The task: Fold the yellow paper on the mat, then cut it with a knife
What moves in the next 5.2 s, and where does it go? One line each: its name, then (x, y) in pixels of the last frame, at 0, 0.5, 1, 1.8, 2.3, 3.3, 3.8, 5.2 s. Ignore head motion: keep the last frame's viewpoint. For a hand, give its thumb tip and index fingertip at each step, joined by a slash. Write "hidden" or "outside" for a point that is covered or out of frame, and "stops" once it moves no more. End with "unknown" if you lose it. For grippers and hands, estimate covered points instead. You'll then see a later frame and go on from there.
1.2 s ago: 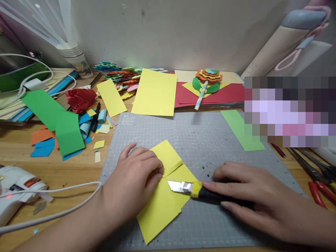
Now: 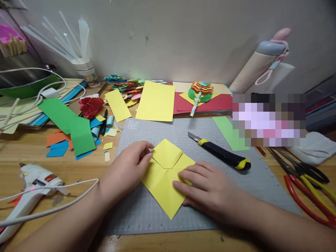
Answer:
folded yellow paper: (168, 176) (176, 164) (174, 152) (168, 165) (166, 165) (167, 164) (167, 164) (174, 182)
left hand: (152, 153)/(155, 152) (174, 186)/(173, 158) (163, 152)/(166, 141) (155, 151)/(162, 147) (160, 158)/(164, 161) (158, 163)/(168, 149) (156, 165)/(166, 146) (170, 164)/(165, 167)
right hand: (183, 198)/(174, 185) (200, 173)/(188, 164) (194, 184)/(179, 165) (187, 186)/(171, 167) (184, 183)/(168, 167) (181, 173)/(170, 156) (182, 178)/(170, 155) (183, 164)/(173, 146)

